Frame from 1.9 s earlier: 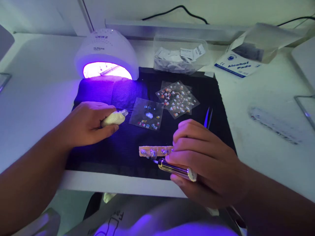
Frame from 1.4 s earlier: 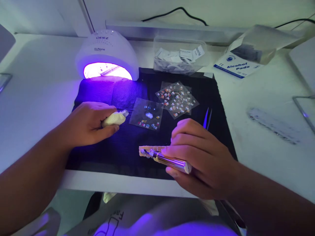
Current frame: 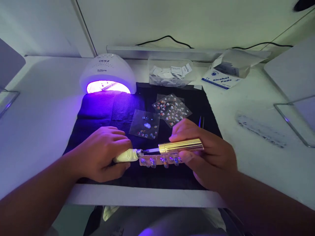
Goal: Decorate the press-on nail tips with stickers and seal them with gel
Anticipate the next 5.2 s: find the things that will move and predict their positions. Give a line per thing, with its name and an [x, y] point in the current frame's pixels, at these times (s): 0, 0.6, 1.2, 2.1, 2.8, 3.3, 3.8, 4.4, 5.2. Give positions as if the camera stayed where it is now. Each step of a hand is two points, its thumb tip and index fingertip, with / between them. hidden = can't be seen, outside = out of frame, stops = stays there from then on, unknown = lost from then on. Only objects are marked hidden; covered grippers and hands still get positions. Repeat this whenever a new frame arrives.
white gel polish bottle: [126, 156] [129, 158] [119, 149] [119, 148] [117, 148] [117, 148] [117, 148] [117, 148] [127, 155]
gold gel brush cap: [180, 146] [173, 149] [170, 146] [172, 157] [177, 147] [174, 145] stops
left hand: [128, 161]/[122, 160] [129, 162]/[123, 162] [121, 153]/[117, 154] [121, 153]/[116, 153] [121, 153]/[116, 153] [120, 152]/[116, 152] [120, 152]/[116, 152] [119, 152]/[116, 152] [128, 160]/[121, 161]
right hand: [176, 148]/[170, 144] [167, 153]/[164, 150] [166, 146]/[168, 152] [165, 157]/[167, 159] [172, 147]/[172, 151] [170, 144]/[170, 148] [170, 145]/[171, 149] [173, 143]/[173, 147] [172, 145]/[168, 144]

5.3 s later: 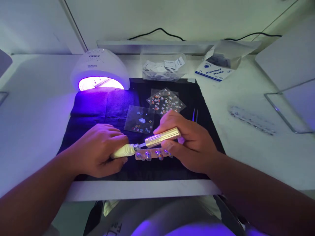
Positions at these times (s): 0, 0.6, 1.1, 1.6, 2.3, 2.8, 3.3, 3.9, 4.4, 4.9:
white gel polish bottle: [124, 151] [119, 148] [114, 145] [115, 145] [113, 144] stops
gold gel brush cap: [162, 137] [177, 135] [176, 135] [175, 138] [175, 132] [176, 136] [175, 144] [175, 145] [179, 141] [183, 139]
left hand: [125, 156]/[118, 156] [121, 151]/[115, 152] [119, 148]/[115, 148] stops
right hand: [157, 140]/[155, 139] [172, 133]/[174, 139] [170, 136]/[173, 142] [170, 137]/[173, 142] [171, 133]/[173, 137] [170, 137]/[176, 142] [170, 144]/[175, 149] [171, 144]/[176, 149] [173, 141]/[178, 146] [176, 138]/[181, 143]

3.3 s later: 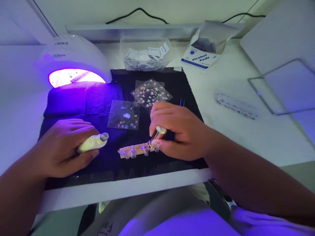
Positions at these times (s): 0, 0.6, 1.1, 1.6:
gold gel brush cap: [157, 136] [157, 137] [160, 132] [164, 129]
right hand: [152, 136]/[158, 141] [153, 136]/[158, 140] [154, 132]/[160, 138] [157, 129]/[162, 134]

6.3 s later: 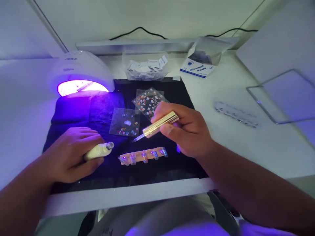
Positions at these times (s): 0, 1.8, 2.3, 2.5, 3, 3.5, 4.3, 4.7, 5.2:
white gel polish bottle: [98, 151] hidden [94, 150] stops
gold gel brush cap: [160, 124] [166, 133] [168, 136] [165, 135] [167, 134] [168, 136] [167, 135] [166, 135] [167, 132]
right hand: [156, 126]/[155, 126] [161, 134]/[171, 136] [162, 134]/[176, 136] [160, 135]/[173, 138] [163, 133]/[175, 137] [163, 135]/[177, 138] [163, 134]/[174, 137] [163, 134]/[176, 136] [163, 132]/[172, 135]

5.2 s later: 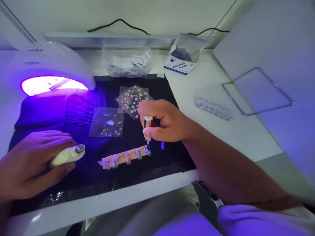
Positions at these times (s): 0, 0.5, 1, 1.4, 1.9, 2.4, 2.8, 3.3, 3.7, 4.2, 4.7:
right hand: [144, 128]/[153, 131] [145, 126]/[155, 128] [148, 126]/[150, 129] [151, 128]/[147, 131] [153, 126]/[148, 130] [152, 128]/[150, 132] [150, 130]/[148, 133] [150, 128]/[149, 132] [149, 132]/[149, 135] [151, 129]/[150, 132] [150, 127]/[150, 131]

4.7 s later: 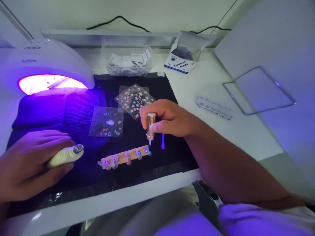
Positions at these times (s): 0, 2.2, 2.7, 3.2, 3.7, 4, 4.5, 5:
white gel polish bottle: [65, 156] [68, 150] [84, 134] [81, 133] [86, 139] [87, 140] [91, 139] [88, 137]
gold gel brush cap: [151, 126] [149, 115] [141, 107] [123, 119] [116, 118] [108, 125] [98, 126] [93, 123]
left hand: [69, 158]/[70, 162] [76, 152]/[73, 151] [88, 139]/[83, 140] [84, 139]/[79, 139] [86, 145]/[89, 141] [89, 145]/[87, 144] [94, 144]/[91, 143] [93, 143]/[92, 142]
right hand: [150, 127]/[150, 131] [145, 117]/[144, 119] [136, 109]/[132, 105] [115, 127]/[111, 117] [109, 120]/[108, 116] [99, 130]/[100, 124] [88, 135]/[90, 130] [79, 139]/[90, 130]

